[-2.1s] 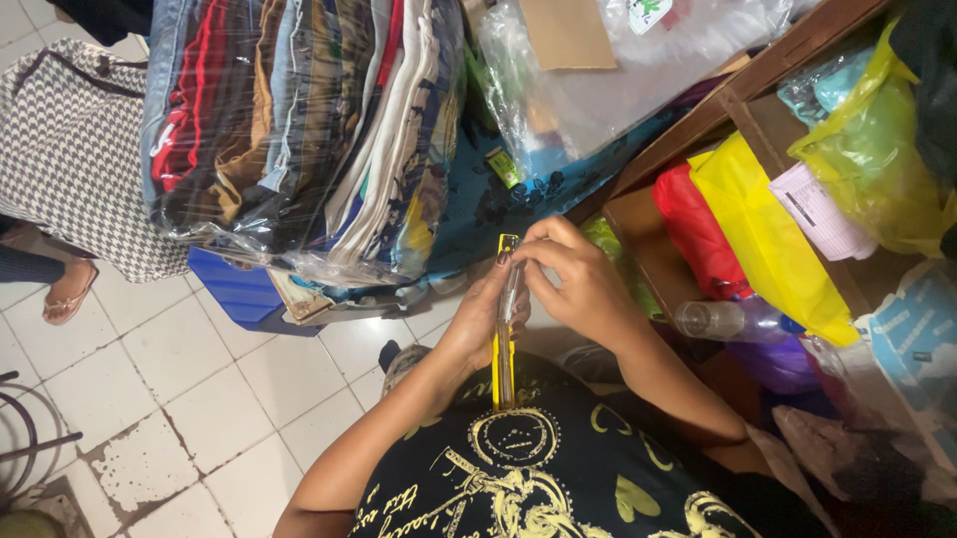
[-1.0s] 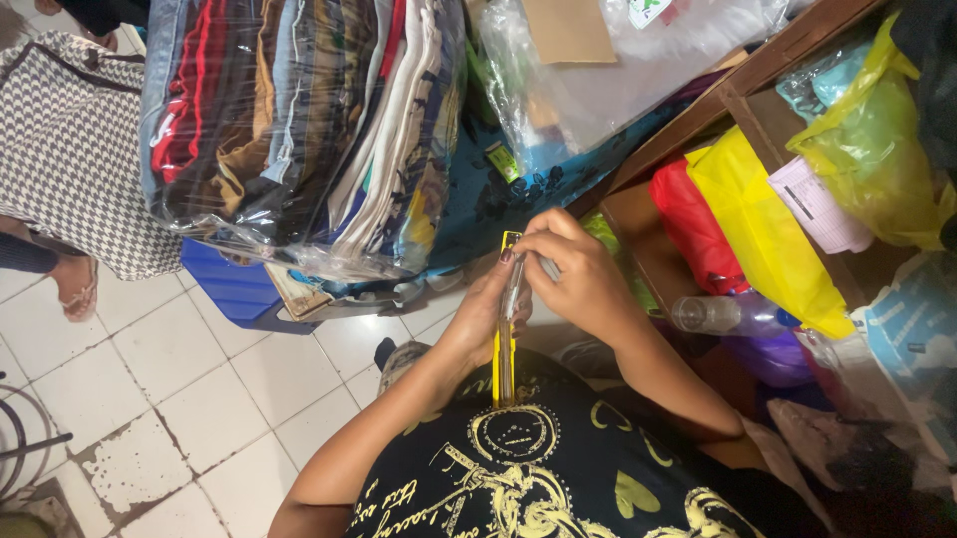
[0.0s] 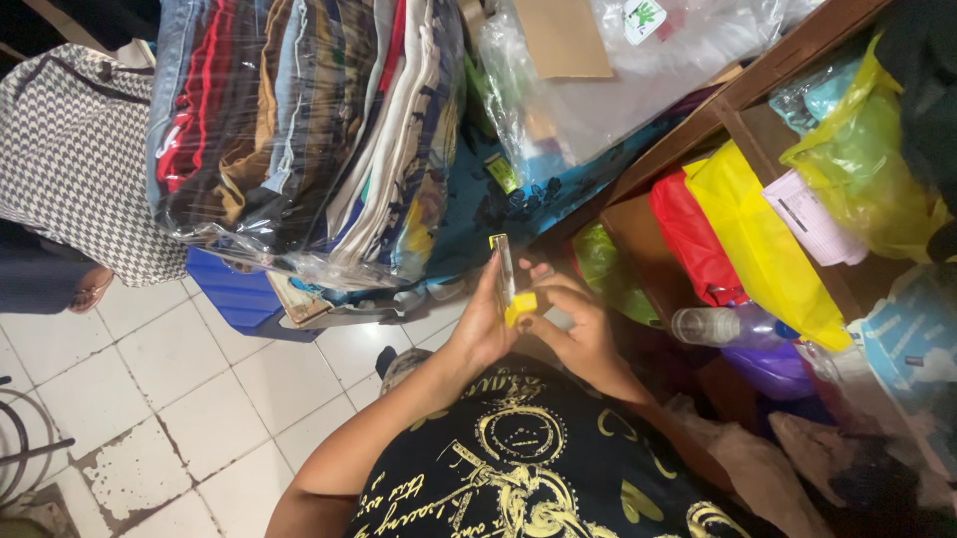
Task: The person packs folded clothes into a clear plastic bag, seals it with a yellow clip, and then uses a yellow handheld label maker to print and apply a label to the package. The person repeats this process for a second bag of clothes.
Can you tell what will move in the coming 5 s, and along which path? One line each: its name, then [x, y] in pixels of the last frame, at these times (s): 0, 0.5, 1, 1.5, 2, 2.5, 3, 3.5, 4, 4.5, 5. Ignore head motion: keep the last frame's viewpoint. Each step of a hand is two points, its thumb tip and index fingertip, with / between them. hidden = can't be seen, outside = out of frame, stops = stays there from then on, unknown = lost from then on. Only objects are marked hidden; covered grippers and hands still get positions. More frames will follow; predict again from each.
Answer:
yellow stapler: [511, 290] [511, 297] [522, 284] [510, 287] [540, 297] [496, 303] [374, 308] [405, 284] [396, 272] [358, 278] [369, 256]
left hand: [492, 258]/[522, 268] [500, 276]/[527, 253] [479, 263]/[525, 246] [482, 258]/[523, 252] [436, 333]/[438, 314] [297, 293]/[312, 274] [312, 297]/[318, 275] [302, 299]/[318, 283] [309, 284]/[325, 255] [301, 291]/[309, 262] [298, 274]/[311, 253]
right hand: [523, 323]/[521, 301] [515, 313]/[514, 284] [525, 291]/[517, 265] [511, 305]/[508, 279] [555, 302]/[527, 272] [460, 324]/[460, 295] [369, 303]/[366, 269] [381, 292]/[396, 260] [376, 278]/[390, 247] [360, 284]/[355, 249] [350, 260]/[359, 236]

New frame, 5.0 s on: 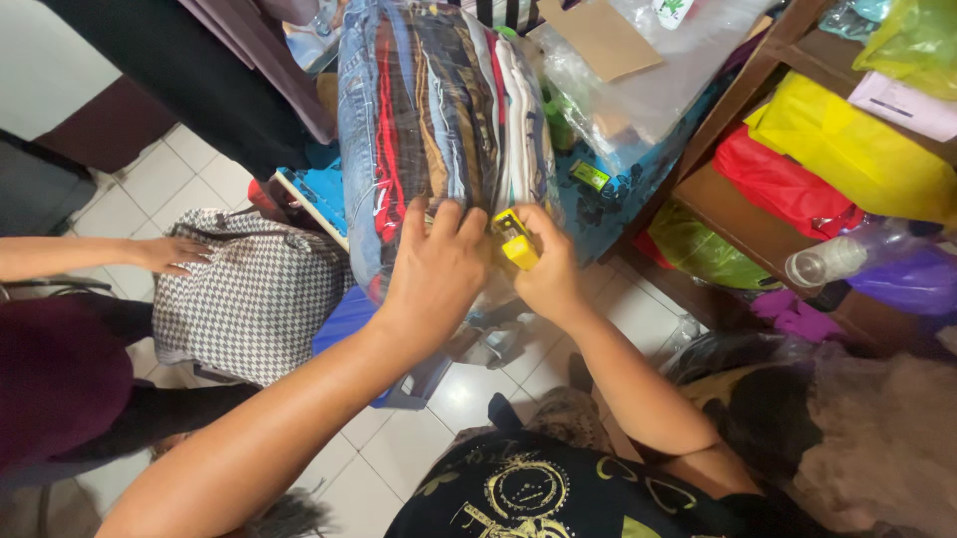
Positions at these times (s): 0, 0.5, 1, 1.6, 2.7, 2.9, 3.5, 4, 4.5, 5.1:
yellow stapler: [514, 241] [517, 257] [509, 264] [512, 260] [561, 255] [527, 258] [477, 256] [495, 254] [633, 292] [610, 69]
clear plastic bag of folded clothes: [446, 149] [445, 144] [446, 140] [449, 144] [437, 143] [437, 142] [420, 146] [407, 140] [440, 127] [448, 89]
left hand: [469, 258]/[474, 240] [469, 260]/[472, 235] [478, 259]/[484, 242] [472, 252]/[480, 233] [434, 247]/[429, 224] [449, 254]/[441, 234] [449, 251]/[436, 222] [412, 242]/[405, 216] [455, 340]/[460, 303] [636, 226]/[626, 187]
right hand: [497, 250]/[503, 224] [498, 281]/[513, 217] [507, 276]/[503, 234] [495, 272]/[501, 229] [534, 278]/[541, 226] [499, 282]/[508, 229] [461, 273]/[458, 231] [474, 276]/[477, 229] [669, 258]/[624, 250] [602, 84]/[619, 26]

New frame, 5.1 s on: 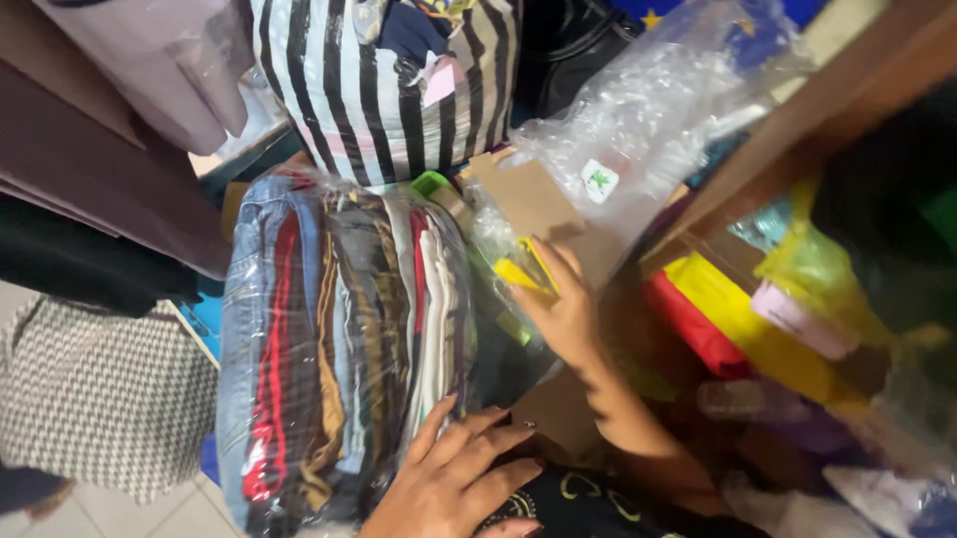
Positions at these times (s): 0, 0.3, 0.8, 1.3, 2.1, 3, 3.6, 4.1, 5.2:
yellow stapler: [528, 271] [508, 189] [494, 199] [503, 241] stops
clear plastic bag of folded clothes: [347, 356] [336, 335] [323, 322] [351, 336] [381, 338] [283, 380] [280, 392] [292, 370] [258, 443]
left hand: [535, 525]/[529, 470] [532, 462]/[515, 408] [483, 458]/[460, 410] [238, 479]/[209, 409] [241, 481]/[234, 397] [282, 428]/[316, 400] [138, 447]/[173, 394] [129, 419]/[189, 388] outside/[189, 504]
right hand: [519, 290]/[537, 243] [500, 209]/[516, 169] [505, 225]/[505, 195] [479, 355]/[484, 302] [512, 390]/[493, 355] [254, 527]/[256, 456] [328, 511]/[327, 441] [421, 398]/[429, 370] outside/[268, 481]

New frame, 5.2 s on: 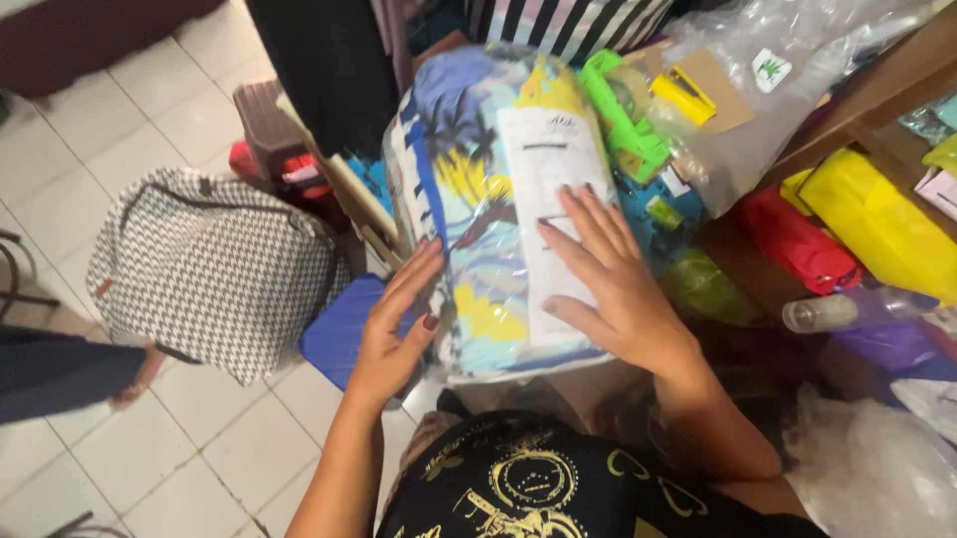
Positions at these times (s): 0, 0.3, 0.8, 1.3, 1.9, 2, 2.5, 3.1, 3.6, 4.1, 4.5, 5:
clear plastic bag of folded clothes: [505, 212] [504, 207] [514, 200] [489, 220] [503, 195] [510, 181] [593, 145] [620, 138] [631, 130] [638, 128] [644, 125] [626, 134]
left hand: [438, 321]/[440, 263] [455, 389]/[436, 362] [447, 350]/[442, 346] [358, 349]/[405, 317] [339, 346]/[387, 284] [392, 357]/[394, 267] [568, 328]/[588, 311] [613, 311]/[626, 286] [623, 310]/[631, 290] [642, 316]/[641, 295] [632, 303]/[630, 290] [632, 303]/[628, 260]
right hand: [546, 301]/[542, 225] [574, 337]/[579, 266] [460, 361]/[441, 341] [574, 305]/[603, 238] [612, 283]/[603, 257] [609, 283]/[588, 264] [659, 306]/[690, 245] [632, 310]/[644, 295] [658, 295]/[661, 281] [649, 305]/[650, 301] [649, 293]/[662, 259] [639, 286]/[645, 281]

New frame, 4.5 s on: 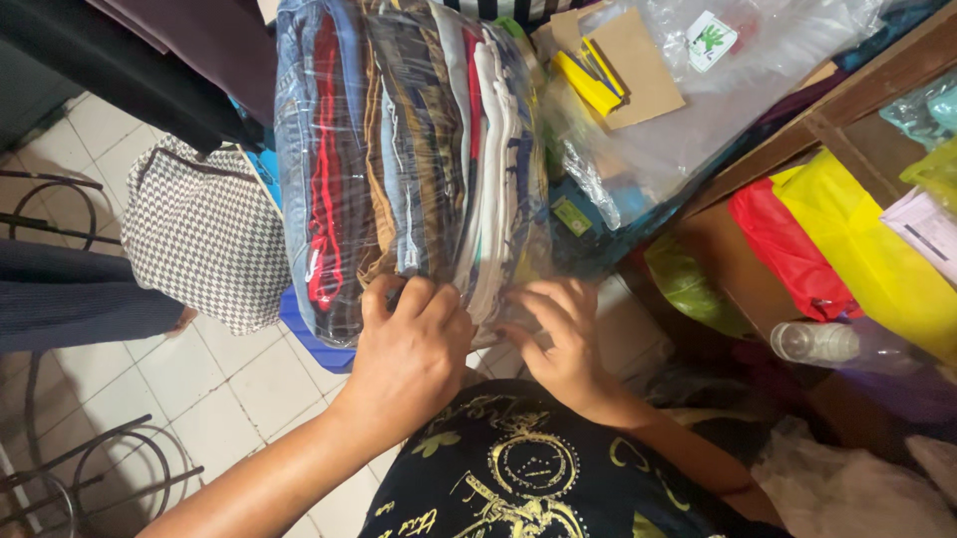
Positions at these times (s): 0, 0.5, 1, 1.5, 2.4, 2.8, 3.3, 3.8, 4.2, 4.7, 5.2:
yellow stapler: [591, 78] [591, 78] [591, 78] [591, 78] [596, 82] [512, 306] [470, 331] [471, 323] [474, 337] [517, 314] [501, 322]
clear plastic bag of folded clothes: [413, 172] [411, 176] [405, 181] [409, 164] [380, 158] [381, 173] [389, 197] [394, 201] [386, 200] [378, 192] [397, 178]
left hand: [456, 345]/[453, 332] [461, 344]/[461, 297] [444, 342]/[443, 297] [451, 341]/[453, 302] [444, 330]/[453, 307] [443, 336]/[453, 306] [447, 342]/[457, 319] [441, 347]/[452, 323] [422, 335]/[432, 316] [424, 337]/[430, 308] [465, 330]/[461, 306]
right hand: [502, 327]/[508, 294] [505, 314]/[504, 313] [487, 329]/[492, 292] [470, 311]/[478, 303] [598, 109]/[613, 60] [507, 338]/[501, 270] [487, 340]/[473, 298] [466, 322]/[473, 310] [478, 343]/[467, 307] [513, 337]/[511, 289] [504, 334]/[502, 292]

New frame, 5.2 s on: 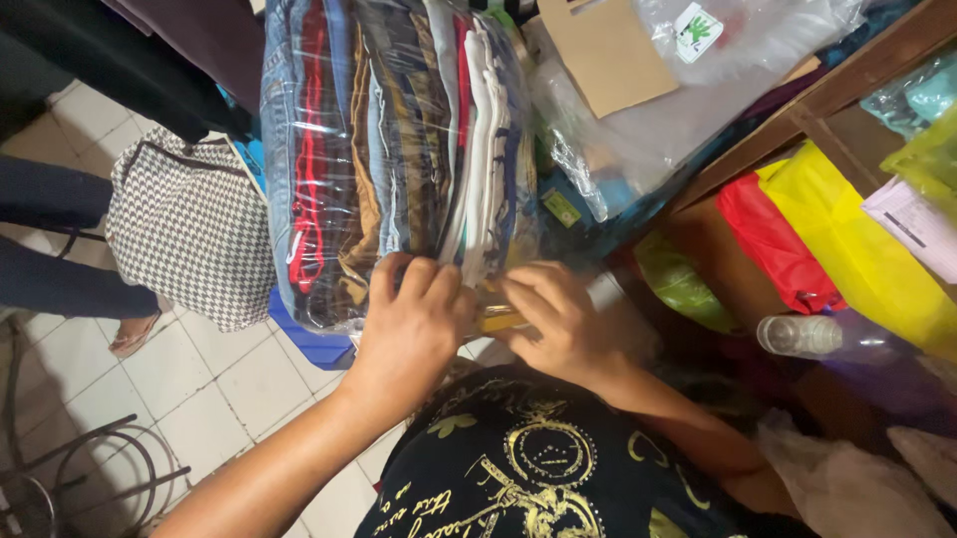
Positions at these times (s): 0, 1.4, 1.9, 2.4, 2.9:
yellow stapler: [501, 312] [520, 306] [582, 24] [592, 12] [592, 12]
clear plastic bag of folded clothes: [398, 161] [402, 154] [418, 149] [426, 158] [493, 192]
left hand: [464, 320]/[460, 296] [440, 327]/[421, 303] [360, 271]/[339, 234] [268, 215]/[281, 174] [336, 272]/[347, 212]
right hand: [502, 326]/[502, 282] [512, 325]/[516, 272] [569, 45]/outside [570, 223]/[568, 194] [661, 269]/[600, 241]

